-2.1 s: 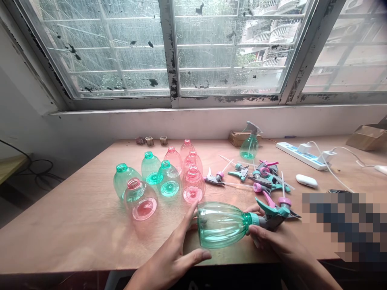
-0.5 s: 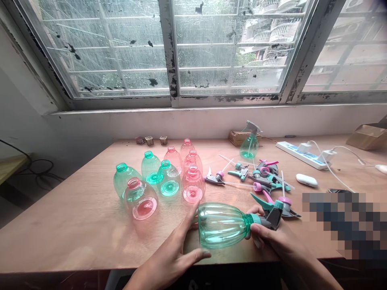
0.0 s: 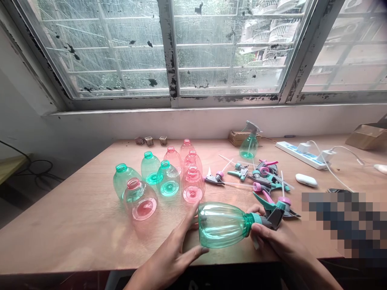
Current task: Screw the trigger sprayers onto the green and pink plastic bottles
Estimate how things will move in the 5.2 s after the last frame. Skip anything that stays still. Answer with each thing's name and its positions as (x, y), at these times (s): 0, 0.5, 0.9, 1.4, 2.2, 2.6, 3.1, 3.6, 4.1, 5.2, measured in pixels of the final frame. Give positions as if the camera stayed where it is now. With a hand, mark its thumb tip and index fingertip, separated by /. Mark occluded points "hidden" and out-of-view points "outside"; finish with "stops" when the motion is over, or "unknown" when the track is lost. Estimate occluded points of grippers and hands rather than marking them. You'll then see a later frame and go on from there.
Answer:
green plastic bottle: (224, 225) (224, 224) (224, 226) (222, 223) (221, 221) (222, 220) (222, 221) (224, 225) (221, 227) (216, 239)
teal and grey trigger sprayer: (272, 217) (273, 216) (273, 216) (271, 219) (270, 220) (270, 219) (271, 220) (271, 220) (269, 221) (267, 238)
left hand: (206, 249)/(197, 202) (207, 250)/(197, 203) (206, 247)/(197, 204) (207, 245)/(196, 202) (205, 244)/(197, 202) (205, 241)/(198, 203) (205, 242)/(197, 202) (205, 255)/(195, 204) (204, 249)/(197, 204) (210, 273)/(202, 213)
right hand: (251, 223)/(248, 221) (251, 221)/(250, 223) (251, 221)/(249, 221) (248, 225)/(248, 224) (247, 227)/(248, 228) (248, 226)/(248, 225) (248, 227)/(249, 227) (251, 224)/(253, 225) (251, 227)/(252, 226) (242, 247)/(236, 231)

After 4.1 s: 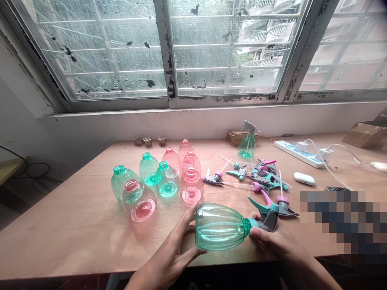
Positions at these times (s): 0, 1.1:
green plastic bottle: (221, 227) (216, 240)
teal and grey trigger sprayer: (268, 221) (266, 238)
left hand: (204, 250)/(196, 205) (209, 275)/(201, 214)
right hand: (250, 227)/(251, 226) (242, 247)/(235, 231)

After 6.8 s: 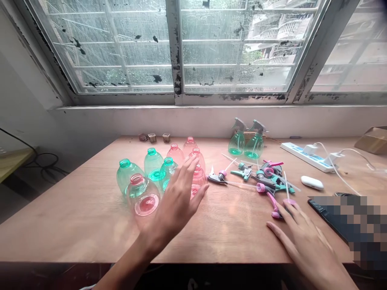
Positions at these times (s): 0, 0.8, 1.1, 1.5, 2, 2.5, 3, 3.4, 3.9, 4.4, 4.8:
pink plastic bottle: (197, 182) (204, 211) (210, 213) (211, 212) (214, 214) (215, 215) (215, 216) (217, 219) stops
pink and grey trigger sprayer: (284, 210) (324, 207) (350, 205) (338, 202) (278, 201) (262, 212) (265, 223) stops
left hand: (205, 186)/(203, 162) (206, 228)/(195, 195) (204, 227)/(200, 197) (204, 229)/(202, 197) (206, 232)/(202, 196) (206, 229)/(199, 193) (211, 234)/(198, 192) (213, 240)/(200, 195) (218, 242)/(199, 193) (220, 251)/(200, 195) (218, 252)/(198, 195)

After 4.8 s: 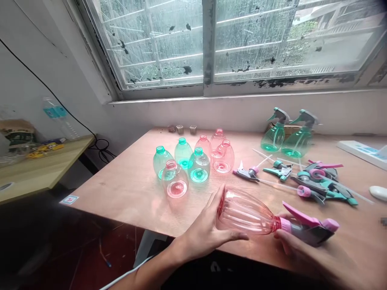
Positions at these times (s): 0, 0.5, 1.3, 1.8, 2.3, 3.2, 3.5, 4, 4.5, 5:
pink plastic bottle: (246, 213) (247, 211) (249, 211) (248, 210) (252, 208) (250, 212) (251, 210) stops
pink and grey trigger sprayer: (308, 230) (307, 227) (311, 226) (310, 225) (315, 222) (316, 224) (317, 223) (318, 221) (313, 225) (318, 223)
left hand: (248, 242)/(227, 184) (249, 238)/(229, 186) (241, 231)/(226, 185) (246, 229)/(228, 186) (241, 231)/(228, 185) (243, 233)/(226, 187) (244, 236)/(225, 185) (242, 231)/(227, 185) (244, 225)/(228, 184) (243, 232)/(224, 185)
right hand: (276, 228)/(286, 248) (276, 225)/(290, 249) (280, 222)/(291, 244) (278, 223)/(282, 234) (286, 217)/(282, 216) (283, 221)/(278, 216) (286, 219)/(281, 216) (286, 218)/(283, 214) (281, 219)/(277, 209) (285, 219)/(280, 214)

